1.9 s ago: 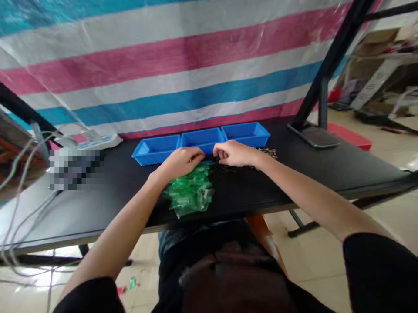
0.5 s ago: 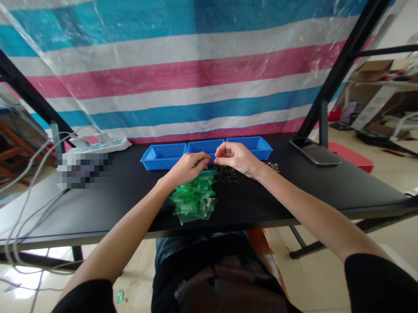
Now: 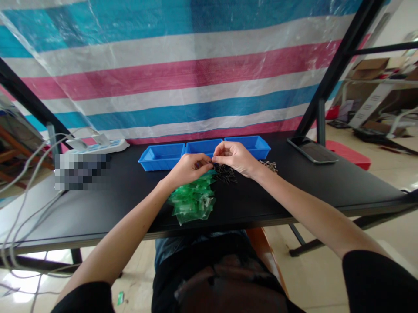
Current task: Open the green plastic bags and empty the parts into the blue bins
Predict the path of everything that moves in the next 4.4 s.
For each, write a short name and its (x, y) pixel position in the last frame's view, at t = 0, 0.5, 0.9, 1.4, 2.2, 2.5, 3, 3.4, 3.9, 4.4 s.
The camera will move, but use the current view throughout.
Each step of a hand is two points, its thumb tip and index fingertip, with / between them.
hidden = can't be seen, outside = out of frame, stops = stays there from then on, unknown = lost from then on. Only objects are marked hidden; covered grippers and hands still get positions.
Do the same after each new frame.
left hand: (213, 166)/(212, 167) (210, 165)/(211, 167) (206, 162)/(207, 162) (207, 164)/(208, 164) (193, 165)/(196, 166) (195, 165)/(197, 167) (190, 162)/(191, 164) (187, 162)/(185, 165) (198, 173)/(198, 175) (203, 178)/(202, 179)

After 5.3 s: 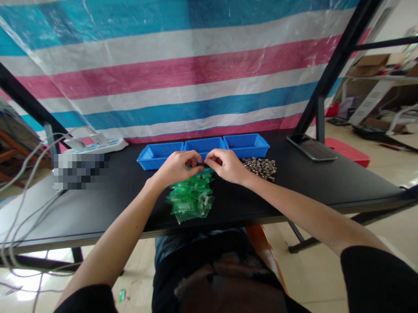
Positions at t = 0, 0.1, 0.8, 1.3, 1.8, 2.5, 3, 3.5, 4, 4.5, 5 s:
small thin black part: (204, 163) (204, 162) (204, 163) (204, 163) (204, 163) (203, 163) (206, 163) (207, 163) (207, 163) (203, 161) (222, 145)
right hand: (205, 161)/(207, 164) (206, 159)/(208, 163) (208, 165)/(208, 165) (208, 161)/(208, 166) (208, 159)/(208, 165) (206, 162)/(208, 163) (208, 152)/(211, 164) (204, 153)/(212, 167) (207, 156)/(211, 169) (206, 163)/(205, 161) (222, 144)/(223, 148)

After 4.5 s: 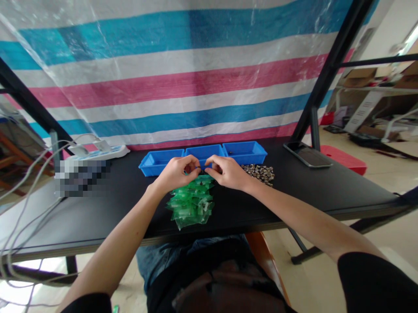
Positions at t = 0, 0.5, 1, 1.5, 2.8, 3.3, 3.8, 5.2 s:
small thin black part: (203, 168) (221, 152) (224, 153) (224, 153) hidden hidden hidden hidden
left hand: (198, 171)/(198, 169) (200, 178)/(201, 178) (203, 187)/(203, 186) (204, 179)/(203, 178) (204, 175)/(203, 176) (203, 174)/(202, 174) (199, 166)/(202, 164) (202, 163)/(203, 162)
right hand: (206, 170)/(206, 167) (221, 152)/(222, 155) (225, 153)/(224, 155) (224, 153)/(225, 155) (225, 159)/(225, 158) (222, 160)/(225, 161) (206, 172)/(207, 169) (206, 169)/(208, 173)

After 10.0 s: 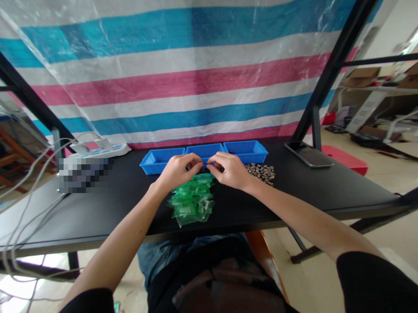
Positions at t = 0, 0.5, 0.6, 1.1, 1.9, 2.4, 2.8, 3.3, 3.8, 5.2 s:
small thin black part: (205, 164) (205, 164) (205, 164) (205, 164) (205, 165) (205, 165) (205, 164) (205, 164) (205, 164) (220, 153)
right hand: (208, 166)/(208, 167) (208, 166)/(208, 166) (208, 166)/(208, 167) (209, 164)/(209, 166) (209, 167)/(207, 166) (209, 166)/(208, 166) (210, 165)/(209, 166) (210, 165)/(208, 165) (209, 166)/(208, 165) (221, 153)/(220, 155)

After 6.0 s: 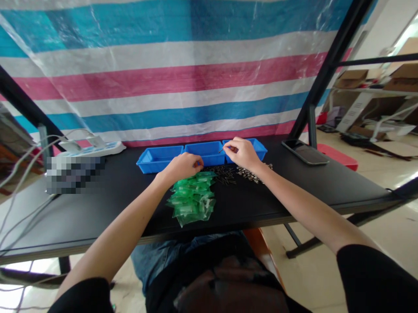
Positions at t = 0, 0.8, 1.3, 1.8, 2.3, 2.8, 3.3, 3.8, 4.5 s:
pile of green plastic bags: (193, 198) (193, 198) (193, 198) (193, 198) (193, 198) (193, 198) (193, 198) (189, 198) (187, 186)
small thin black part: hidden hidden (204, 158) (207, 154) (208, 153) (209, 157) (192, 147) stops
left hand: (201, 166)/(203, 167) (200, 164)/(203, 165) (203, 159)/(203, 159) (206, 152)/(204, 153) (206, 153)/(205, 155) (208, 158)/(208, 160) (192, 148)/(191, 148) stops
right hand: (226, 147)/(224, 151) (227, 146)/(225, 150) (224, 147)/(223, 151) (210, 161)/(209, 158) (215, 156)/(212, 155) (213, 158)/(210, 158) (192, 183)/(191, 178) (170, 201)/(172, 192) (170, 203)/(169, 191)

